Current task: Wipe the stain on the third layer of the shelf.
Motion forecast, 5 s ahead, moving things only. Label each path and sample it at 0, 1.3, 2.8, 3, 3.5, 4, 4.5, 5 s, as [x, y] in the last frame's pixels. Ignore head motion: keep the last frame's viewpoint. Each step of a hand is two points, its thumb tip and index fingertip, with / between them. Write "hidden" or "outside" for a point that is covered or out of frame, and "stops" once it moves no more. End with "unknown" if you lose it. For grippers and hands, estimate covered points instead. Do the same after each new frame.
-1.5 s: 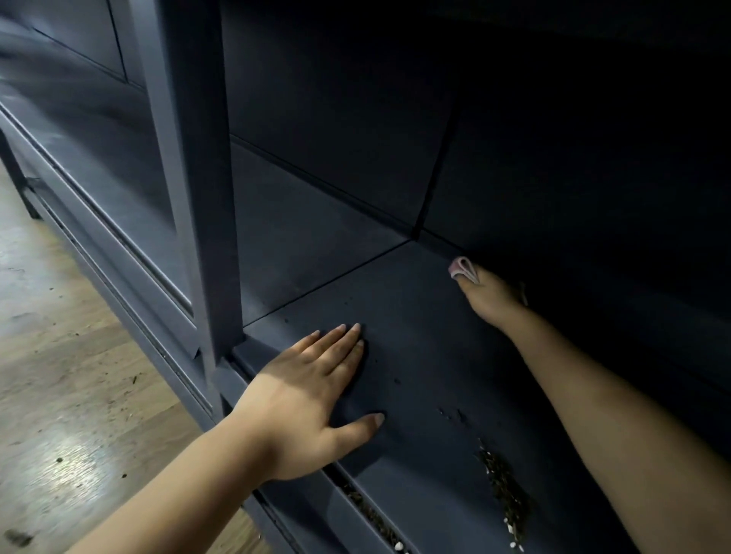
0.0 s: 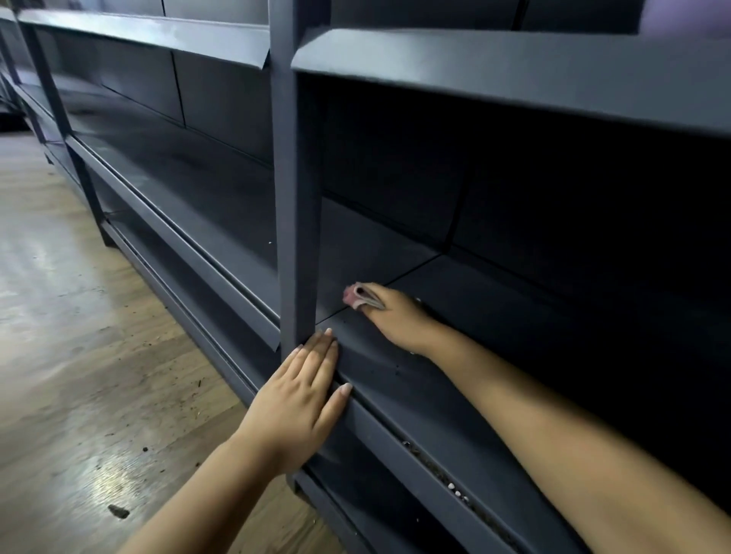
pink cloth: [362, 297] [444, 409] [545, 371] [500, 394] [671, 451] [512, 410] [512, 410] [473, 401]
left hand: [338, 395]/[333, 328] [335, 387]/[331, 329] [423, 384]/[397, 364] [430, 389]/[400, 362] [424, 398]/[411, 345] [420, 407]/[410, 350] stops
right hand: [353, 301]/[347, 283] [458, 418]/[428, 414] [539, 381]/[520, 375] [499, 401]/[480, 397] [651, 438]/[633, 453] [508, 403]/[497, 401] [507, 411]/[506, 412] [476, 401]/[471, 393]

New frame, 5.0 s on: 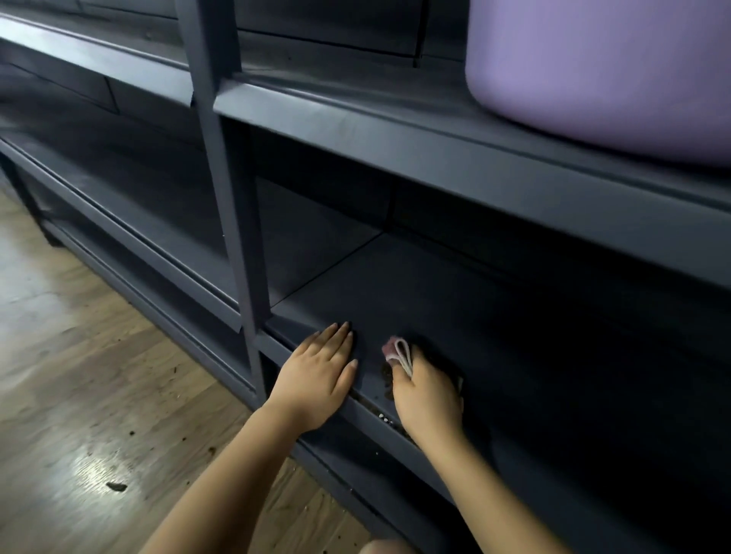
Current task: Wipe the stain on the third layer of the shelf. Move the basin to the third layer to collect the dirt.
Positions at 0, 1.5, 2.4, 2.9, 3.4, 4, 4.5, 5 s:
pink cloth: [399, 354] hidden hidden hidden hidden [405, 485] [497, 414] [413, 353]
purple plastic basin: [611, 71] [611, 71] [635, 78] [602, 88] [241, 280] outside [296, 538] [338, 512]

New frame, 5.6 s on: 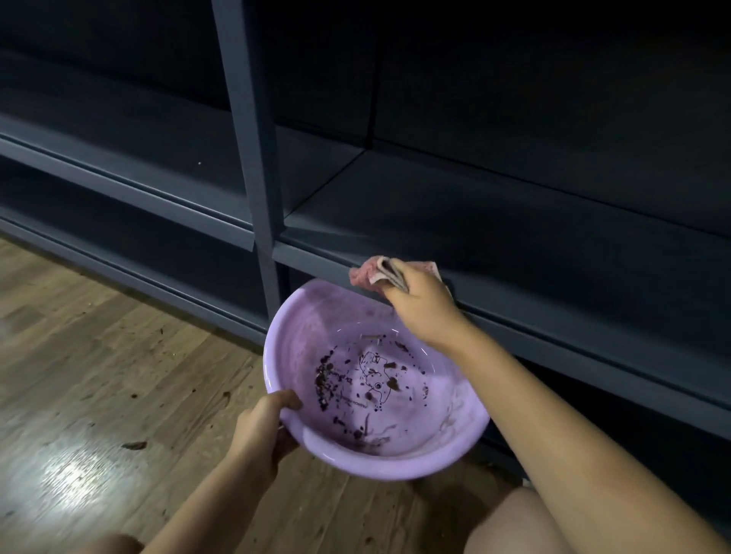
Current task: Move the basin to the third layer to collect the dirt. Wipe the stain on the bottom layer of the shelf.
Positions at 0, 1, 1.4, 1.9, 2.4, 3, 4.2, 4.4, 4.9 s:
pink cloth: [383, 273] [404, 283] [393, 291] [443, 294] [304, 345] [197, 391] [479, 438] [543, 458] outside
purple plastic basin: [375, 380] [393, 381] [399, 373] [393, 377] [346, 414] [182, 449] [221, 433] [221, 433] hidden
left hand: [298, 408]/[300, 403] [318, 396]/[321, 390] [321, 387]/[326, 384] [313, 394]/[314, 388] [246, 426]/[254, 422] [88, 505]/[95, 499] [430, 439]/[425, 390] [478, 459]/[474, 408] [636, 494]/[628, 447]
right hand: [378, 280]/[368, 276] [391, 291]/[383, 276] [398, 307]/[380, 285] [430, 308]/[421, 266] [328, 353]/[292, 320] [222, 439]/[198, 417] [489, 449]/[476, 399] [551, 523]/[544, 467] outside

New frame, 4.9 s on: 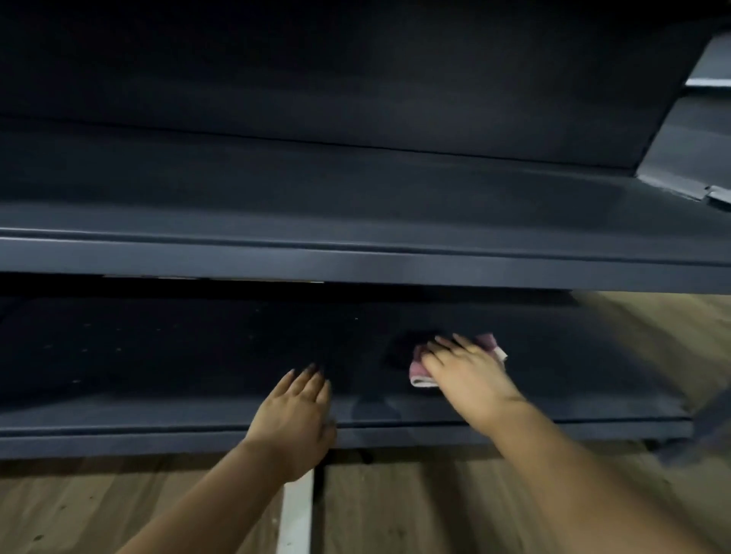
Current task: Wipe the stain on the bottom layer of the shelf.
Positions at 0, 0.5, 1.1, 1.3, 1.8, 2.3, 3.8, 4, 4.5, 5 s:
pink cloth: [432, 363] [436, 357] [558, 381] [544, 384] [450, 359] [595, 381] [549, 348] [499, 342] [611, 354] [487, 330]
left hand: [338, 403]/[333, 359] [439, 366]/[428, 329] [467, 402]/[458, 367] [461, 401]/[451, 364] [449, 395]/[418, 382] [525, 384]/[497, 359] [522, 393]/[491, 377] [522, 394]/[493, 379] [505, 372]/[470, 353] [507, 370]/[482, 335]
right hand: [449, 395]/[435, 376] [435, 372]/[442, 375] [548, 427]/[557, 407] [523, 401]/[533, 396] [452, 363]/[444, 346] [578, 382]/[589, 373] [546, 344]/[548, 333] [494, 341]/[492, 334] [604, 348]/[611, 344] [488, 327]/[484, 324]

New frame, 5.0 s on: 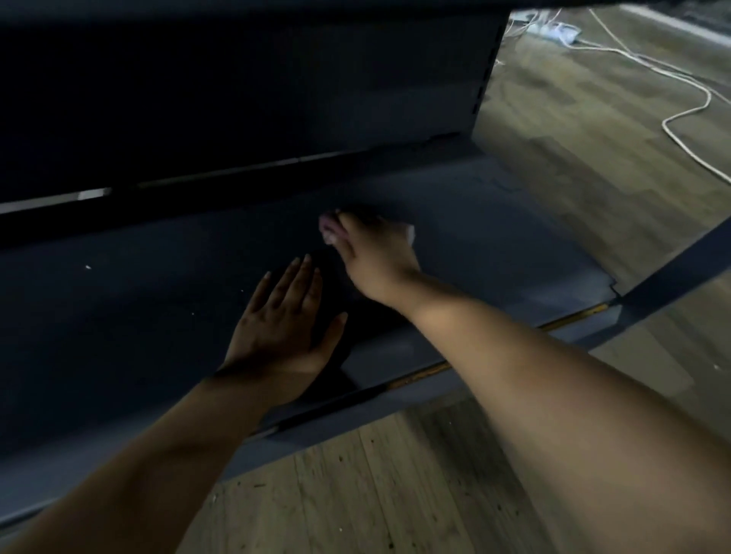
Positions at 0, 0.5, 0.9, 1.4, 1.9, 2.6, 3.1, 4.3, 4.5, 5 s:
pink cloth: [336, 230] [462, 194] [297, 228] [453, 237] [188, 284] [178, 316] [286, 334] [293, 256] [232, 252] [0, 318]
left hand: [340, 313]/[318, 246] [336, 312]/[316, 246] [325, 315]/[307, 253] [139, 398]/[130, 327] [157, 373]/[147, 346] [36, 428]/[45, 389] outside outside outside outside
right hand: [333, 227]/[332, 220] [454, 190]/[470, 177] [290, 234]/[292, 227] [443, 235]/[452, 230] [173, 292]/[185, 277] [163, 325]/[171, 313] [253, 346]/[292, 329] [279, 256]/[298, 255] [222, 258]/[238, 247] outside/[6, 300]

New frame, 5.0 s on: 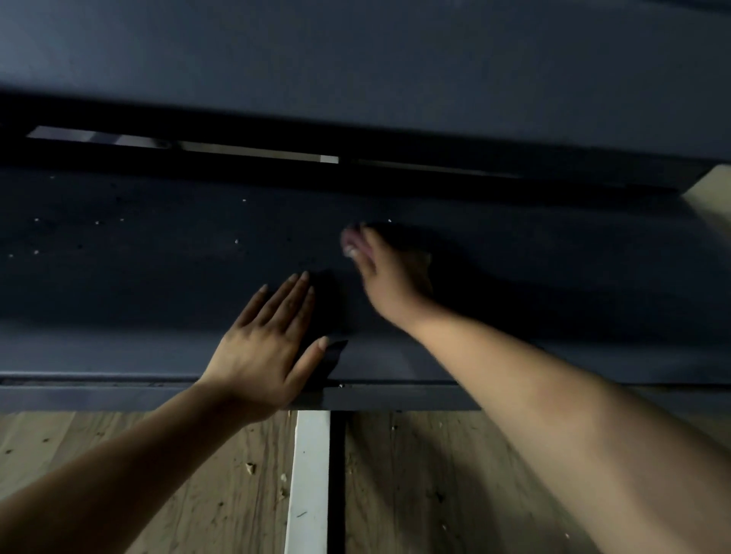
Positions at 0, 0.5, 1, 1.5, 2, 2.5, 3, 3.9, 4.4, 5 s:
pink cloth: [355, 241] [530, 234] [334, 228] [586, 243] [407, 202] [417, 203] [435, 194] [295, 256] [370, 265] [339, 247]
left hand: [325, 325]/[300, 285] [410, 323]/[384, 292] [411, 322]/[382, 295] [407, 322]/[381, 282] [409, 319]/[380, 284] [342, 328]/[318, 289] [255, 323]/[224, 293] [223, 352]/[223, 288] [186, 334]/[177, 300] [171, 337]/[168, 295]
right hand: [352, 245]/[354, 229] [529, 231]/[534, 233] [327, 231]/[324, 219] [576, 244]/[588, 241] [406, 203]/[405, 197] [410, 204]/[411, 206] [424, 189]/[439, 183] [293, 249]/[286, 262] [363, 261]/[370, 270] [324, 241]/[337, 250]

